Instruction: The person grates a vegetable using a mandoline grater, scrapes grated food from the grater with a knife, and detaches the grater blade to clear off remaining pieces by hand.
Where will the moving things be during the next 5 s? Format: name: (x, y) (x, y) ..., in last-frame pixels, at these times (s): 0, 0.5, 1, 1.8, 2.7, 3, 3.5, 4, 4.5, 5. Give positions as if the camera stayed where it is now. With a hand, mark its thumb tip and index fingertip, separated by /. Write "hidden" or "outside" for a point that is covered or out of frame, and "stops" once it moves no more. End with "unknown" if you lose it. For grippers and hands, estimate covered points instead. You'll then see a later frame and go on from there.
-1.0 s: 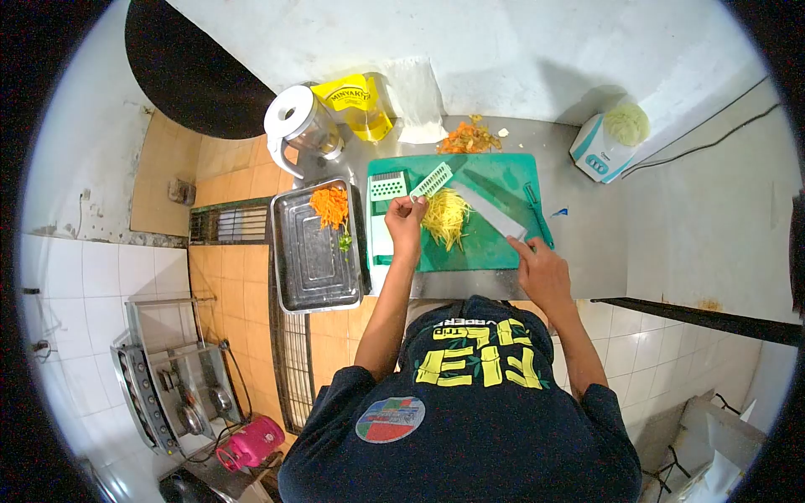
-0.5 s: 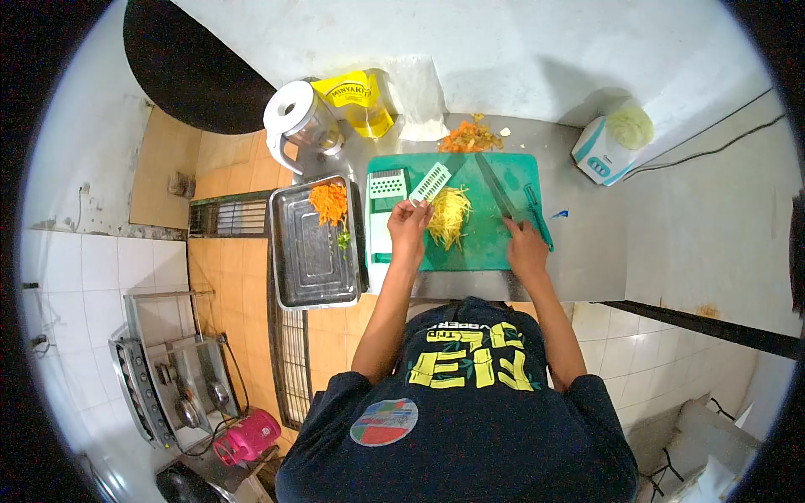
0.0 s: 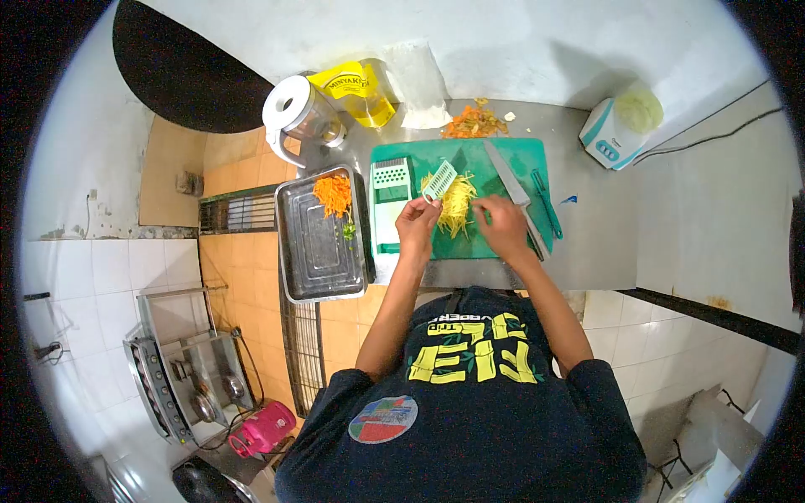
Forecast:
small pale green grater blade insert: (440, 181) (439, 185) (442, 185) (428, 186) stops
left hand: (434, 203)/(428, 199) (440, 208)/(433, 206) (429, 204)/(425, 202) (421, 205)/(416, 203) (416, 202)/(409, 201) (418, 200)/(411, 199) (419, 201)/(414, 200) (415, 192)/(408, 194) stops
right hand: (478, 214)/(477, 205) (448, 204)/(448, 199) (443, 200)/(448, 196) (433, 204)/(436, 198) (440, 202)/(443, 198) (434, 201)/(436, 194) (433, 201)/(435, 194) (432, 196)/(432, 191) (434, 190)/(434, 184) (458, 193)/(456, 182)

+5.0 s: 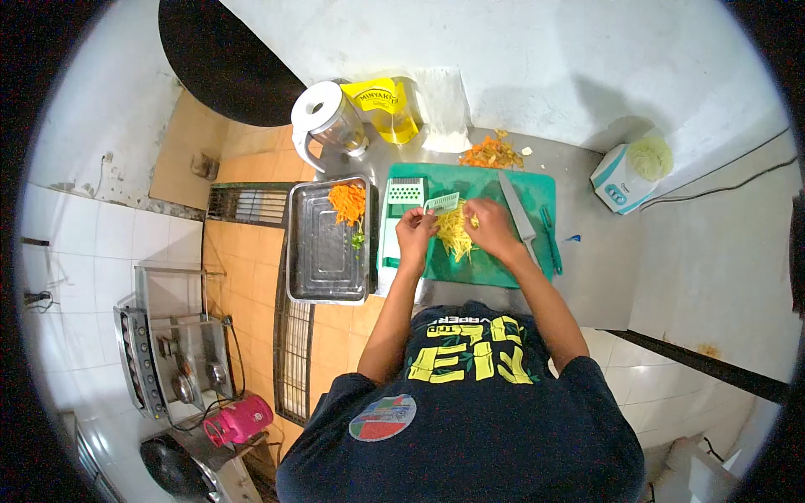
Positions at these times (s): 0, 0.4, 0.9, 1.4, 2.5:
left hand: (431, 210)/(426, 212) (431, 206)/(415, 193) (185, 150)/(202, 115) (193, 140)/(224, 105) (436, 303)/(442, 296)
right hand: (468, 219)/(467, 208) (486, 227)/(484, 212) (489, 227)/(485, 218) (472, 227)/(471, 219) (456, 301)/(458, 298)

